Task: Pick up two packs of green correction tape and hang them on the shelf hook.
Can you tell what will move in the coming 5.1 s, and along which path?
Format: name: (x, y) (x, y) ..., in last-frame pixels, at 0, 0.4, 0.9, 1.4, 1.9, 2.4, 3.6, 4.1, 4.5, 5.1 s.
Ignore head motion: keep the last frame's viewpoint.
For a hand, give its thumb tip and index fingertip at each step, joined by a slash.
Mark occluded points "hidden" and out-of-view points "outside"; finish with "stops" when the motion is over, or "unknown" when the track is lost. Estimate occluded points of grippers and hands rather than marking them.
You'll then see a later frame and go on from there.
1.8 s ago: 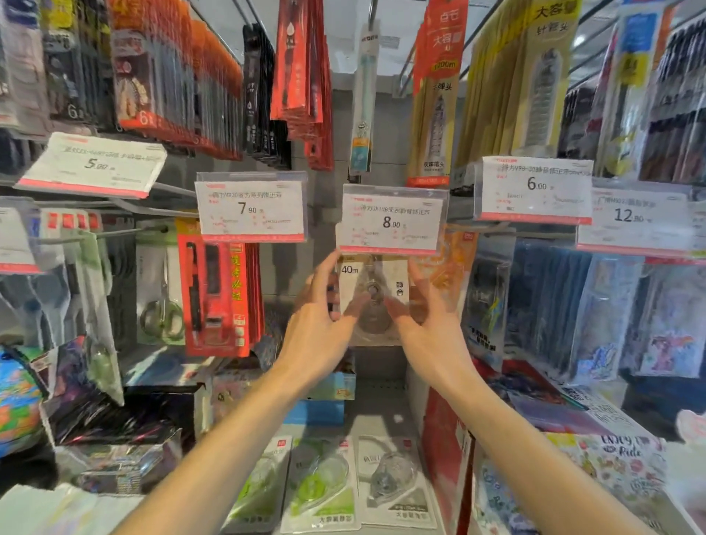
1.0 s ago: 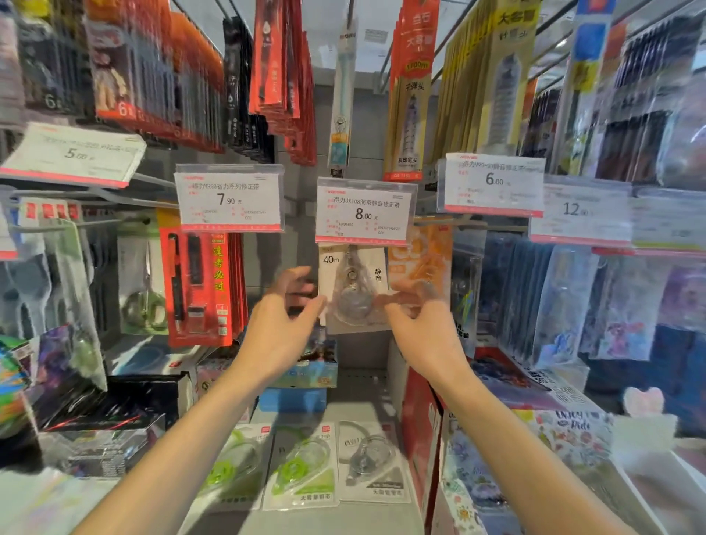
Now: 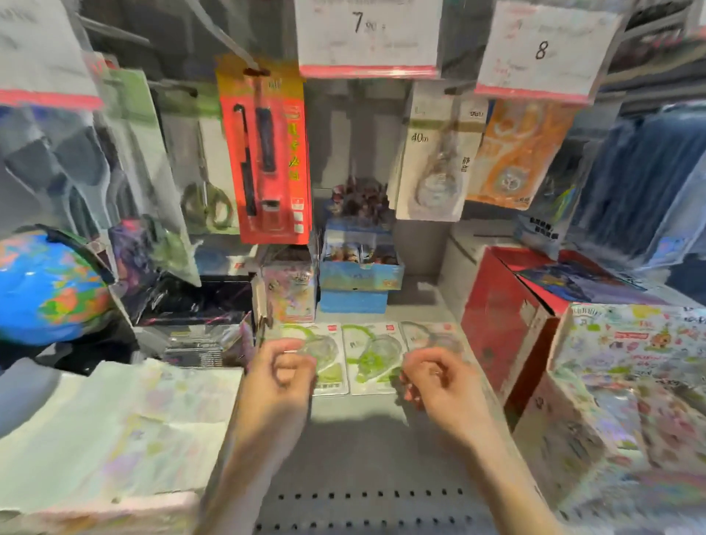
green correction tape pack: (316, 357) (317, 357) (314, 383) (315, 372) (322, 388) (325, 380) (333, 217) (301, 165) (284, 120) (268, 131)
green correction tape pack: (373, 357) (372, 355) (376, 380) (381, 383) (384, 384) (390, 382) (543, 235) (514, 217) (484, 107) (465, 88)
left hand: (311, 357)/(307, 347) (324, 358)/(317, 332) (328, 380)/(295, 357) (334, 384)/(305, 344) (337, 392)/(309, 357) (345, 394)/(305, 352) (337, 235)/(311, 206) (294, 189)/(270, 150) (276, 149)/(252, 99) (264, 150)/(240, 105)
right hand: (411, 368)/(408, 369) (374, 351)/(384, 336) (369, 373)/(389, 361) (368, 382)/(392, 351) (360, 391)/(391, 330) (379, 387)/(391, 355) (465, 261)/(502, 207) (454, 240)/(484, 185) (412, 163)/(437, 122) (390, 140)/(427, 101)

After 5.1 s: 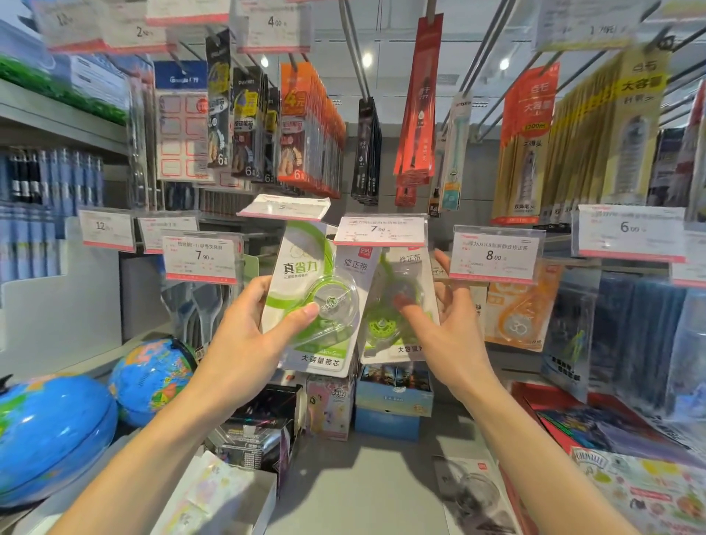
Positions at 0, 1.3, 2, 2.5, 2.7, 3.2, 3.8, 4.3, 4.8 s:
green correction tape pack: (317, 299) (339, 344) (409, 352) (418, 348) (410, 347) (392, 308) (388, 304) stops
green correction tape pack: (397, 303) (390, 284) (390, 284) (390, 284) (390, 284) hidden hidden hidden hidden
7.90 price tag in clear holder: (381, 229) (381, 229) (381, 229) (390, 242) (384, 234) (383, 222) (382, 224) (384, 245) (384, 245)
left hand: (313, 310)/(304, 285) (320, 342)/(323, 328) (347, 315)/(340, 290) (352, 266)/(366, 227) (368, 249)/(372, 222) (360, 230)/(368, 206) (356, 234)/(364, 215) (327, 302)/(332, 287) (369, 307)/(351, 258)
right hand: (397, 299)/(420, 278) (412, 331)/(416, 322) (427, 362)/(441, 329) (434, 358)/(449, 322) (427, 354)/(439, 319) (407, 309)/(423, 283) (403, 296)/(424, 273) (411, 302)/(425, 270) (413, 310)/(424, 272)

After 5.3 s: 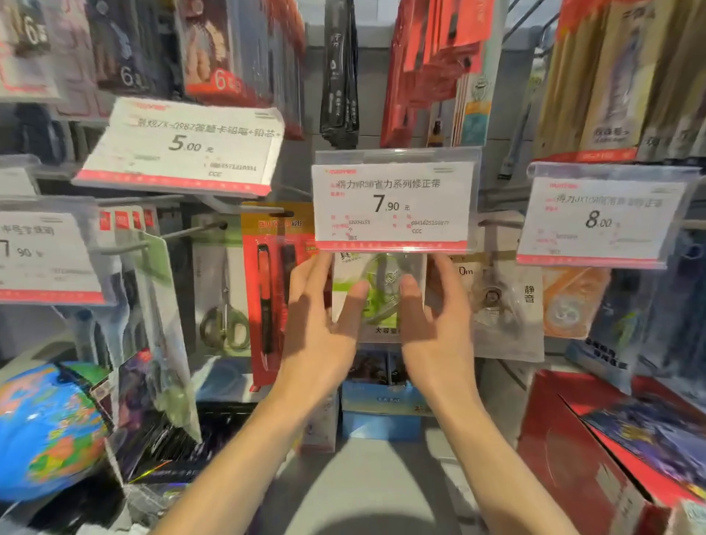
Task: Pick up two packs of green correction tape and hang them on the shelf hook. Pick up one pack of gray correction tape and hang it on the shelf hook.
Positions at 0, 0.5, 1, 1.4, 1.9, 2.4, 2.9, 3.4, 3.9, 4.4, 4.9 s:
green correction tape pack: (378, 289) (378, 293) (385, 270) (385, 270) (385, 270) (385, 270) (385, 270) (385, 270) (385, 270) (385, 270) hidden
gray correction tape pack: (494, 513) (494, 513) (494, 513) (494, 513) (490, 521) (493, 528) (466, 521) (460, 515) (464, 486) (473, 405) (449, 367)
left hand: (365, 278)/(343, 236) (353, 306)/(338, 260) (343, 466)/(341, 438) (439, 527)/(442, 509) (459, 500)/(449, 463) (466, 506)/(444, 463) (452, 508)/(435, 480) (440, 480)/(436, 444) (418, 467)/(413, 447) (424, 389)/(413, 381) (388, 330)/(341, 247)
right hand: (408, 272)/(431, 236) (422, 295)/(428, 267) (531, 461)/(519, 441) outside outside outside outside/(482, 498) (457, 529)/(493, 469) (481, 502)/(493, 475) (509, 421)/(514, 382) (480, 382)/(488, 338)

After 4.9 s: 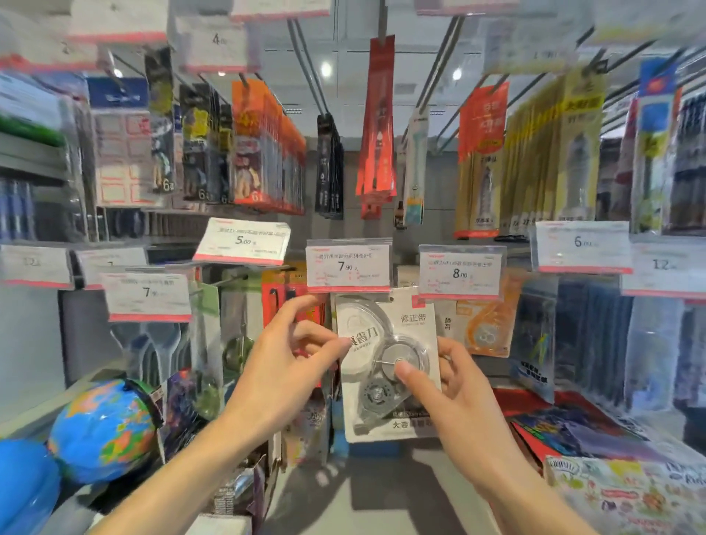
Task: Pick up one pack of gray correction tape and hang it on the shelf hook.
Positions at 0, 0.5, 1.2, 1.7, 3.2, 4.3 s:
gray correction tape pack: (390, 364) (383, 366) (359, 327) (357, 328) (359, 314) (357, 321)
7.90 price tag in clear holder: (349, 266) (350, 255) (351, 249) (351, 251) (354, 256) (354, 256)
left hand: (348, 337)/(323, 290) (324, 319)/(307, 267) (316, 312)/(306, 257) (313, 315)/(305, 264) (350, 294)/(322, 274) (339, 344)/(321, 304)
right hand: (399, 365)/(409, 343) (397, 372)/(411, 342) (368, 324)/(382, 306) (366, 318)/(378, 304) (375, 296)/(398, 284) (388, 336)/(395, 317)

